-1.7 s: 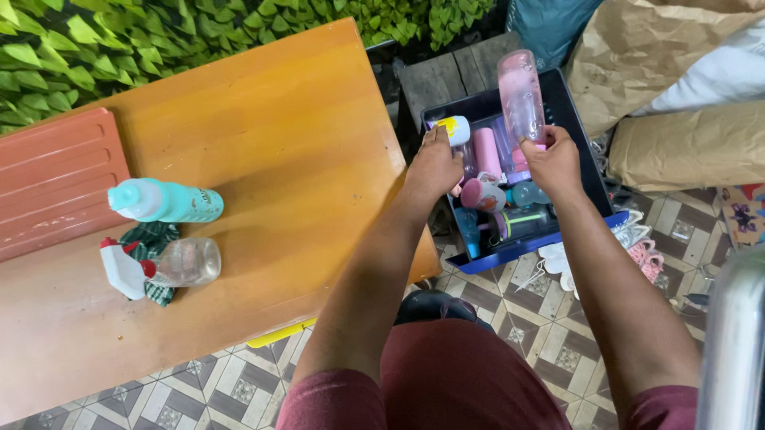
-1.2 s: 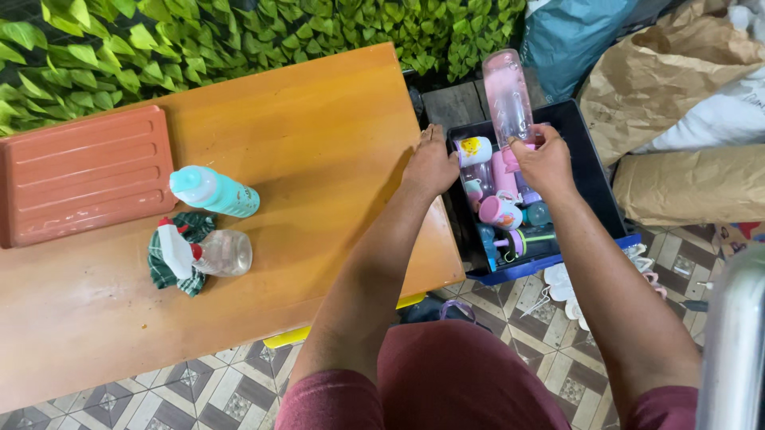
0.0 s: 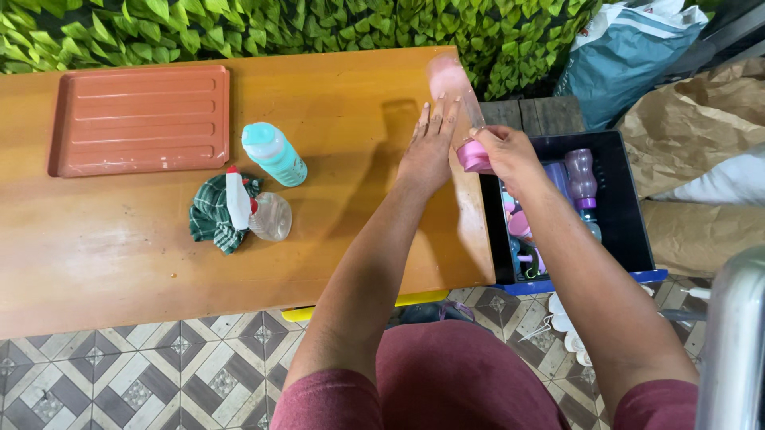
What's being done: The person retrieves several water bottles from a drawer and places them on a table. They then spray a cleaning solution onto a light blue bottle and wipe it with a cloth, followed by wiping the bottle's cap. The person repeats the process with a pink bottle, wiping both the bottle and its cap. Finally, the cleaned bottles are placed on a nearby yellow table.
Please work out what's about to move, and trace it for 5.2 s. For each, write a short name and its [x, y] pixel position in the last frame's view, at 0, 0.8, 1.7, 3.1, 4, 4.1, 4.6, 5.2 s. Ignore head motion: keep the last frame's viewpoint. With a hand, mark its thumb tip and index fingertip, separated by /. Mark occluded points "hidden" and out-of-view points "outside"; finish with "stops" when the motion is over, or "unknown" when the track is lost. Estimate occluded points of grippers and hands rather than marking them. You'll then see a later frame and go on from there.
translucent pink bottle with pink lid: [460, 113] [425, 122] [321, 142] stops
left hand: [438, 152]/[456, 93] [438, 135]/[404, 114] [333, 162]/[295, 150] [400, 172]/[371, 156] [552, 203]/[532, 174] [554, 209]/[535, 182] [559, 224]/[542, 200] [553, 212]/[537, 192]
right hand: [473, 130]/[472, 133] [423, 158]/[431, 125] [335, 167]/[337, 150] [416, 171]/[453, 130] [591, 213]/[638, 207] [589, 219]/[633, 213] [575, 230]/[601, 220] [560, 224]/[582, 224]

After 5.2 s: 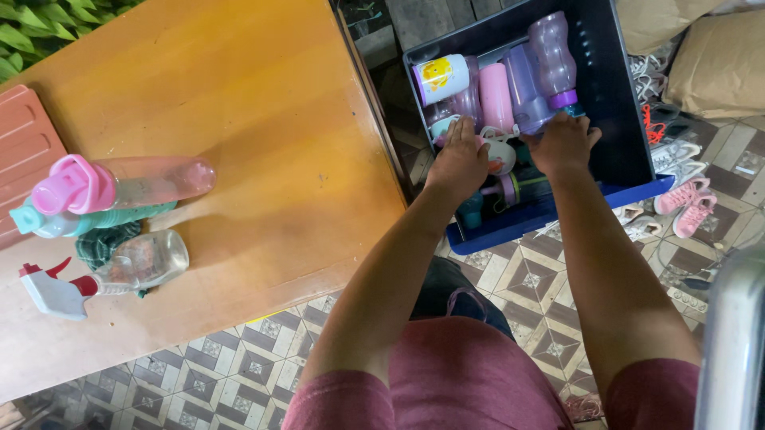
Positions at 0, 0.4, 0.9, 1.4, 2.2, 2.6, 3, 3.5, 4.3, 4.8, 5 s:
lavender tumbler with lid: [527, 90] [527, 90] [521, 87] [522, 83] [589, 45] [489, 27] [320, 61] [214, 138] [193, 149] [183, 152] [183, 152]
left hand: [485, 146]/[465, 119] [486, 138]/[464, 113] [479, 137]/[458, 114] [480, 133]/[460, 110] [491, 107]/[466, 66] [471, 102]/[426, 25] [333, 113]/[280, 73] [246, 164]/[209, 150] [235, 170]/[202, 159] [320, 165]/[314, 160] [368, 145]/[349, 140]
right hand: [521, 138]/[556, 127] [520, 133]/[553, 124] [510, 133]/[555, 112] [513, 129]/[553, 106] [610, 57]/[683, 10] [483, 40]/outside [279, 100]/outside [181, 181]/[182, 96] [170, 199]/[152, 105] [317, 86]/[338, 38] [453, 71]/[490, 57]

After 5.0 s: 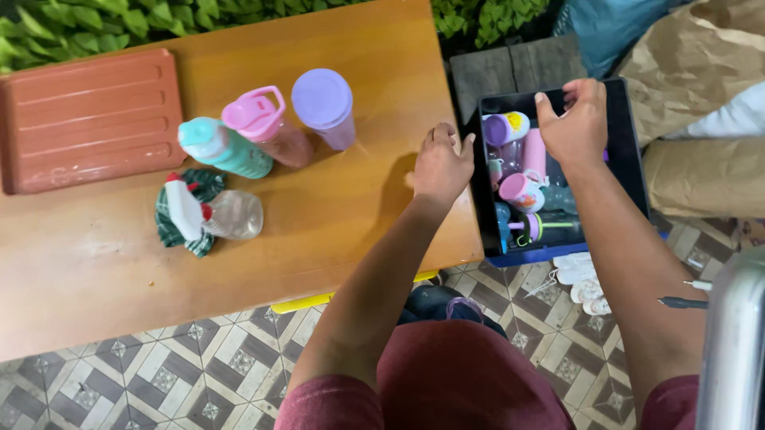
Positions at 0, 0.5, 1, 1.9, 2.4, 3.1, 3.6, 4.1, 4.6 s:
teal bottle with blue cartoon figure top: [571, 158] [571, 158] [571, 158] [556, 159] [568, 160] [618, 167] [609, 120] [583, 115] [561, 121]
left hand: [470, 137]/[452, 133] [544, 160]/[525, 158] [557, 171]/[541, 180] [547, 178]/[530, 186] [549, 177]/[531, 184] [587, 185]/[598, 126] [591, 160]/[561, 135] [580, 149]/[545, 138] [559, 156]/[523, 146]
right hand: [542, 98]/[568, 94] [619, 156]/[644, 149] [609, 180]/[633, 173] [552, 188]/[571, 188] [574, 187]/[578, 187] [629, 178]/[618, 172] [734, 130]/[729, 143] [606, 146]/[609, 151] [545, 213]/[554, 180]

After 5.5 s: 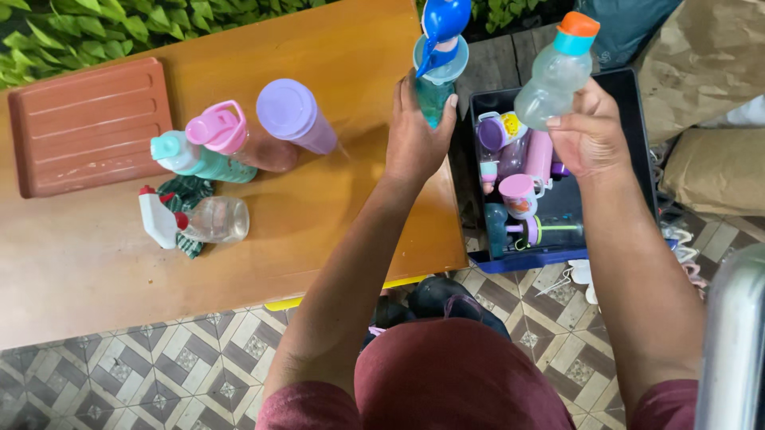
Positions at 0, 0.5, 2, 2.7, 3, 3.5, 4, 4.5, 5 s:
teal bottle with blue cartoon figure top: [438, 69] [373, 98] [378, 110] [371, 81] stops
small clear bottle with orange cap: [556, 74] [420, 100] [417, 112] [411, 95] stops
left hand: [454, 98]/[410, 65] [383, 122]/[345, 101] [392, 163]/[348, 142] [361, 158]/[328, 126] [289, 155]/[279, 164] [180, 210]/[156, 202] [65, 261]/[10, 247] outside outside
right hand: [558, 122]/[553, 67] [413, 123]/[431, 81] [414, 147]/[430, 98] [516, 60]/[538, 15] [466, 75]/[488, 82] [394, 124]/[415, 101] [258, 167]/[275, 159] outside [223, 128]/[237, 168]

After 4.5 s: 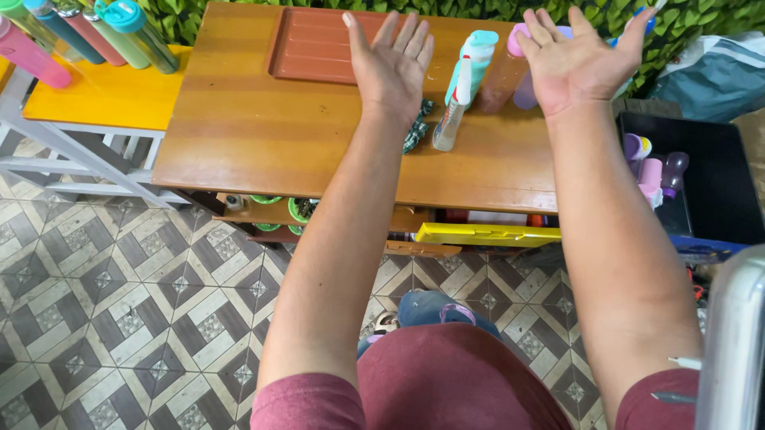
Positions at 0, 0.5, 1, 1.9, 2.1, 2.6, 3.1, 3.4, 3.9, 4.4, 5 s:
green checked cloth: [417, 127] [417, 127] [417, 127] [417, 127] [417, 127] [393, 119] [314, 110] [229, 162] [395, 147] [393, 143] [385, 147]
left hand: [348, 27]/[395, 21] [342, 71]/[376, 77] [323, 50]/[353, 48] [226, 55]/[239, 79] [246, 57]/[254, 76] [288, 77]/[309, 89] [302, 190]/[300, 165] [272, 204]/[278, 204] [287, 165]/[290, 148] unknown
right hand: [651, 3]/[568, 6] [564, 53]/[558, 77] [558, 42]/[544, 56] [451, 60]/[444, 79] [446, 53]/[440, 72] [372, 119]/[395, 97] [295, 121]/[302, 98] [235, 173]/[213, 165] [382, 149]/[388, 130] [365, 156]/[379, 130] [536, 10]/[531, 8]

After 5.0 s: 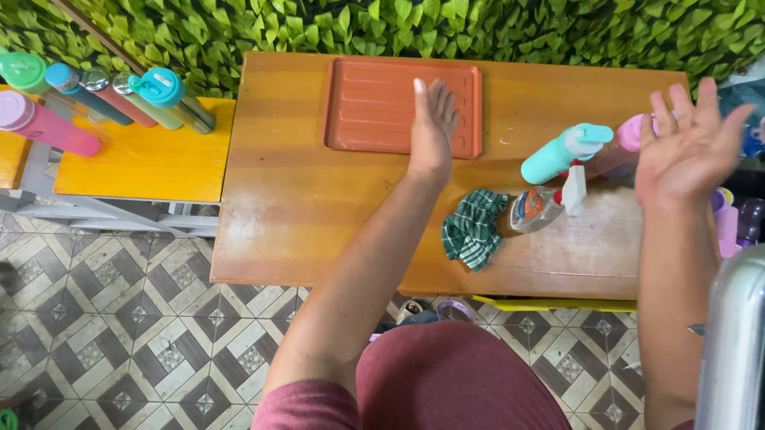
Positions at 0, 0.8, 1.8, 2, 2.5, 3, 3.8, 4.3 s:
light blue bottle: [555, 156] [555, 153] [423, 179] [427, 187] [411, 196] [386, 207] [385, 213] [369, 206]
white and light blue bottle cap: [587, 139] [585, 134] [471, 174] [472, 183] [454, 200] [432, 203] [425, 211] [443, 185]
left hand: [422, 85]/[438, 79] [437, 125]/[473, 128] [386, 153]/[394, 184] [388, 162]/[391, 195] [381, 176]/[377, 198] [351, 184]/[357, 193] [343, 191]/[346, 221] [321, 188]/[335, 215]
right hand: [749, 117]/[706, 84] [579, 149]/[578, 115] [471, 147]/[457, 169] [463, 157]/[459, 184] [455, 177]/[446, 195] [430, 184]/[429, 201] [419, 209]/[416, 197] [433, 187]/[442, 169]

